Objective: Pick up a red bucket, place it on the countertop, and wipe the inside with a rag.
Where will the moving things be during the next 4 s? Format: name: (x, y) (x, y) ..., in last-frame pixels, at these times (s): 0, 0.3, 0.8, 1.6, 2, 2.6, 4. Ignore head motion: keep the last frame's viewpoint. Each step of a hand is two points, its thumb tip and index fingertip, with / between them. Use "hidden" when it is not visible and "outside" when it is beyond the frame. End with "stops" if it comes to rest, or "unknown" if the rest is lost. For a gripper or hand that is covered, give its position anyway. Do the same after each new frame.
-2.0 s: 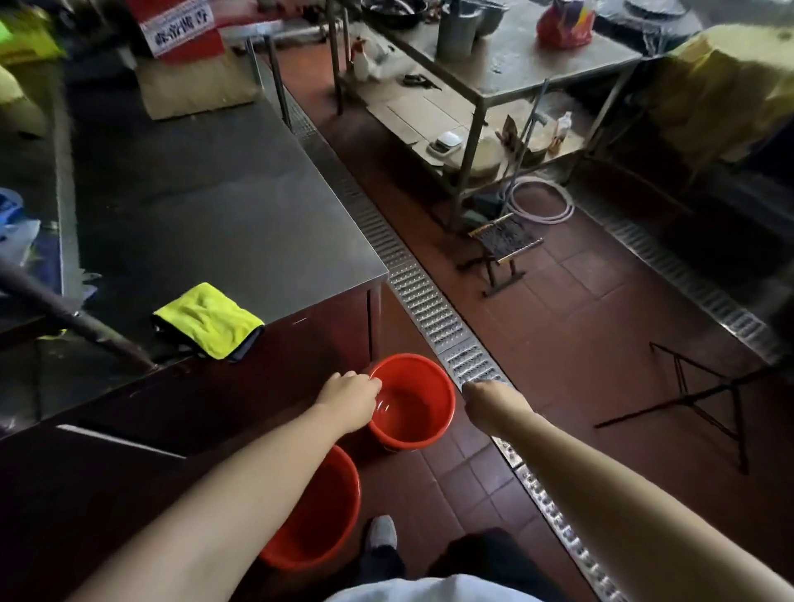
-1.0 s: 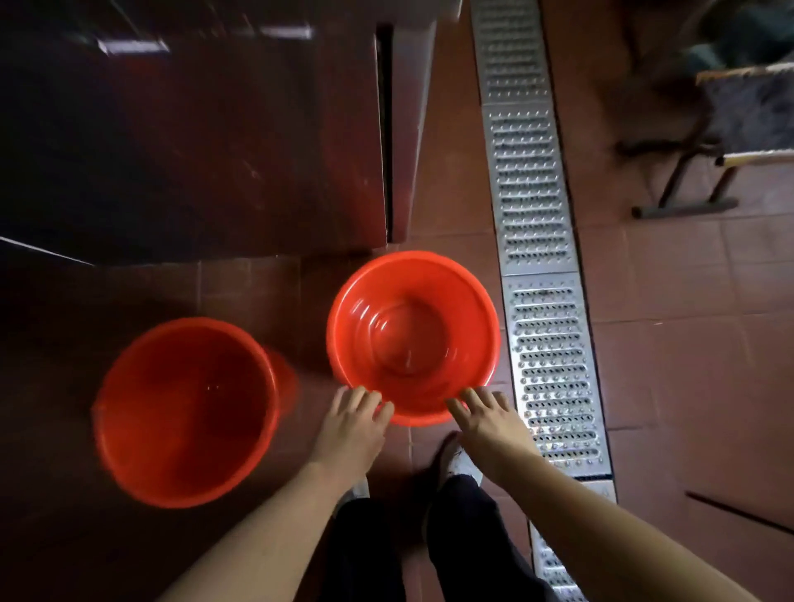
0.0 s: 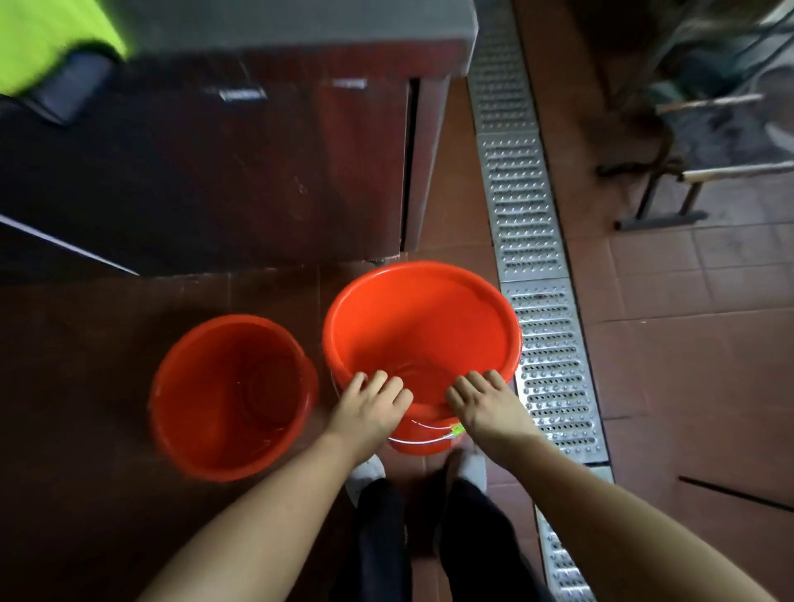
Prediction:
red plastic bucket: (422, 350) (436, 352) hidden outside outside stops
left hand: (384, 408)/(393, 409) (350, 491)/(376, 482) unknown
right hand: (462, 403)/(460, 404) (523, 473)/(517, 467) unknown

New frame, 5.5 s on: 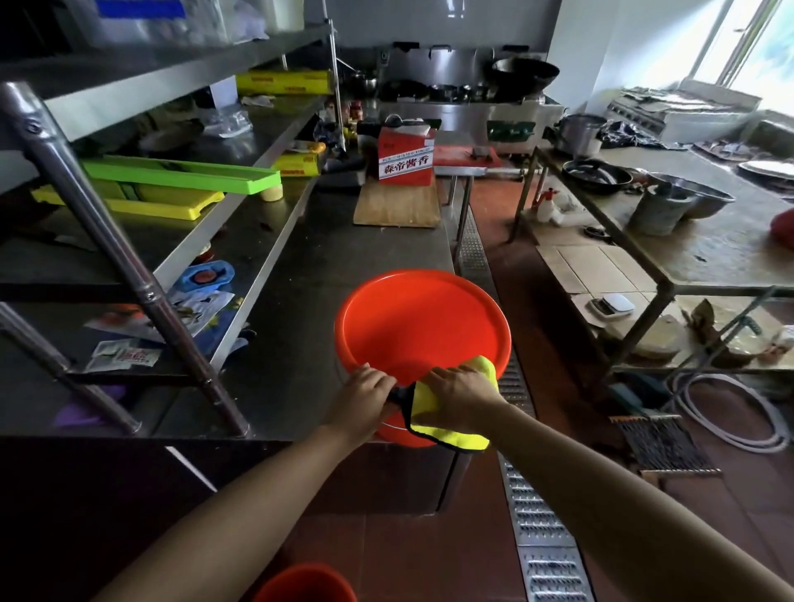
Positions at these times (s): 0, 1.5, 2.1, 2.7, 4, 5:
yellow rag with black trim: (449, 407) (468, 399) (471, 405) (473, 388) (462, 377) (473, 383)
left hand: (396, 404)/(394, 383) (391, 417)/(397, 401) (396, 415)/(402, 396) (387, 410)/(391, 387) (397, 398)/(397, 379) (367, 382)/(379, 371)
right hand: (415, 423)/(420, 378) (456, 434)/(449, 390) (458, 430)/(454, 384) (470, 421)/(459, 380) (448, 409)/(442, 369) (464, 411)/(458, 375)

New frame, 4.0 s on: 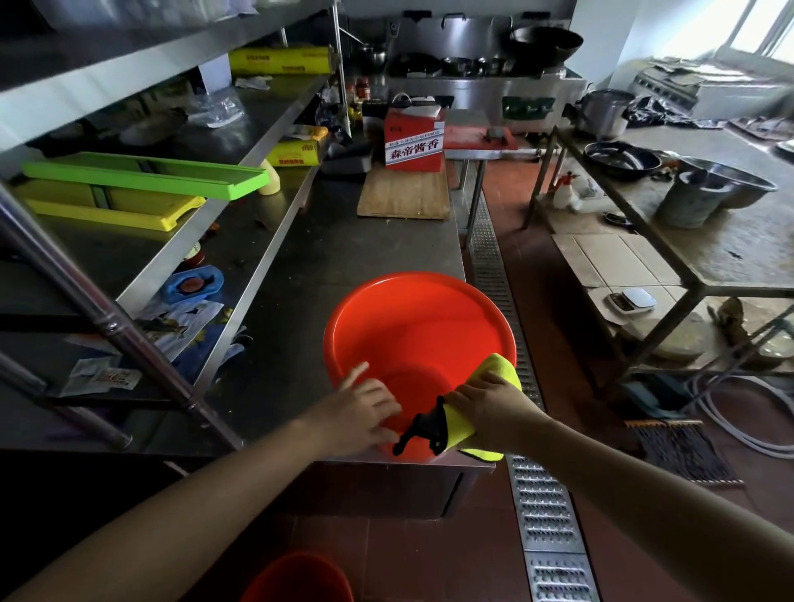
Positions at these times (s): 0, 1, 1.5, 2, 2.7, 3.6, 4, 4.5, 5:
red plastic bucket: (419, 360) (427, 367) (429, 367) (429, 359) (433, 358) (459, 399) (471, 428) (495, 435) (487, 420)
yellow rag with black trim: (469, 410) (481, 417) (476, 425) (478, 415) (476, 415) (515, 509) (513, 534) (502, 519) (504, 515)
left hand: (394, 435)/(396, 408) (362, 415)/(376, 401) (389, 422)/(402, 407) (429, 427)/(429, 403) (412, 423)/(420, 403) (408, 545)/(406, 507) (402, 545)/(408, 525) (422, 557)/(422, 535) (422, 547)/(427, 522)
right hand: (452, 447)/(447, 398) (470, 450)/(464, 407) (468, 443)/(461, 404) (470, 443)/(462, 397) (473, 445)/(465, 402) (499, 546)/(472, 481) (494, 562)/(463, 502) (492, 528)/(471, 513) (487, 558)/(470, 499)

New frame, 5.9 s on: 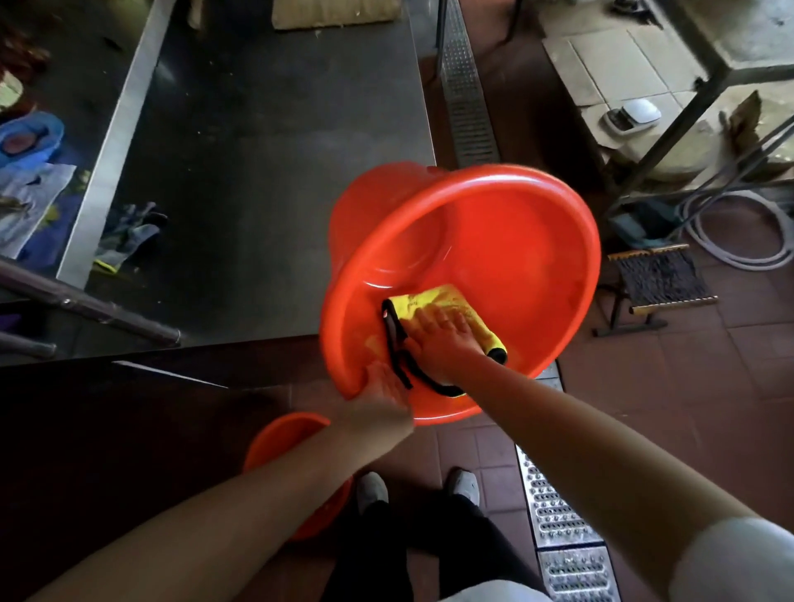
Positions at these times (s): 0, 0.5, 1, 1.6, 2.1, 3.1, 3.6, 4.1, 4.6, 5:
red plastic bucket: (457, 288) (457, 284) (456, 285) (473, 287) (470, 290) (463, 281) (465, 273) (470, 282) (459, 269) (437, 266)
yellow rag with black trim: (440, 333) (405, 320) (417, 318) (457, 316) (444, 340) (495, 357) (456, 327) (432, 317) (449, 366) (480, 342)
left hand: (367, 416)/(369, 385) (379, 426)/(370, 384) (365, 407)/(366, 384) (371, 404)/(373, 379) (390, 400)/(373, 382) (403, 385)/(404, 360) (392, 422)/(380, 400) (379, 400)/(370, 388) (350, 388)/(353, 378) (336, 365)/(334, 334)
right hand: (409, 337)/(406, 313) (372, 321)/(378, 302) (386, 322)/(396, 297) (422, 324)/(432, 295) (408, 354)/(420, 325) (468, 371)/(466, 330) (422, 335)/(433, 309) (415, 328)/(412, 304) (421, 423)/(419, 353) (492, 373)/(469, 354)

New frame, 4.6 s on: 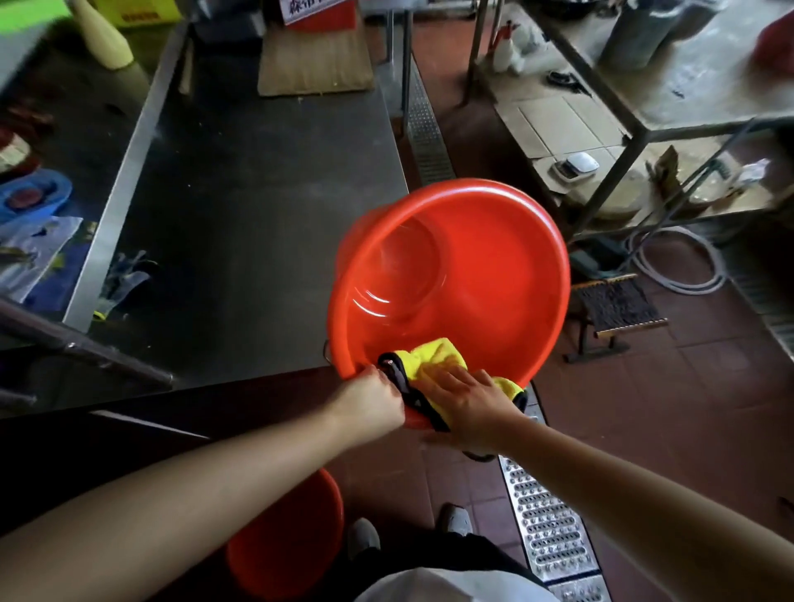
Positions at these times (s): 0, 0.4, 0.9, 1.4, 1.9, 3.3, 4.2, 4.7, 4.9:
red plastic bucket: (448, 295) (428, 293) (426, 288) (438, 293) (451, 308) (449, 299) (473, 295) (465, 300) (468, 300)
yellow rag with black trim: (444, 385) (470, 361) (461, 363) (453, 350) (433, 354) (454, 376) (432, 323) (475, 381) (476, 384)
left hand: (353, 412)/(355, 402) (339, 390)/(336, 361) (404, 418)/(366, 373) (403, 417)/(384, 406) (373, 417)/(363, 408) (394, 416)/(385, 397) (376, 438)/(373, 412) (402, 405)/(398, 391) (399, 398)/(398, 383)
right hand: (422, 441)/(415, 375) (483, 389)/(461, 373) (449, 417)/(434, 367) (413, 367)/(418, 333) (401, 367)/(407, 338) (419, 381)/(425, 359) (416, 329)/(412, 315) (446, 398)/(433, 376) (429, 394)/(433, 381)

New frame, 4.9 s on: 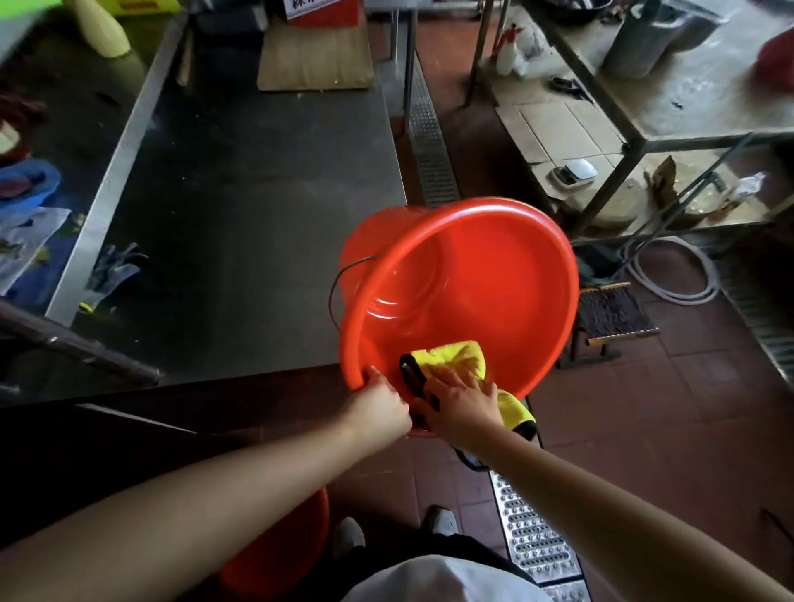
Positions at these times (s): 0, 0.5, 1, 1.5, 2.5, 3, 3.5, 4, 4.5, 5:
red plastic bucket: (457, 308) (431, 301) (398, 288) (393, 286) (436, 315) (441, 311) (430, 312) (422, 303) (429, 292) (425, 297)
yellow rag with black trim: (462, 391) (455, 387) (439, 363) (436, 363) (411, 363) (423, 317) (426, 349) (433, 386) (401, 327) (420, 371)
left hand: (383, 403)/(384, 388) (347, 397)/(342, 398) (338, 390)/(338, 347) (365, 403)/(343, 379) (358, 421)/(355, 400) (348, 422)/(344, 399) (337, 397)/(332, 401) (356, 406)/(353, 386) (340, 420)/(333, 405) (364, 409)/(357, 400)
right hand: (414, 400)/(420, 386) (444, 424)/(419, 397) (448, 418)/(416, 387) (426, 412)/(398, 375) (391, 385)/(382, 346) (410, 329)/(401, 310) (407, 378)/(397, 339) (406, 401)/(398, 360) (384, 343)/(377, 321) (395, 380)/(387, 356)

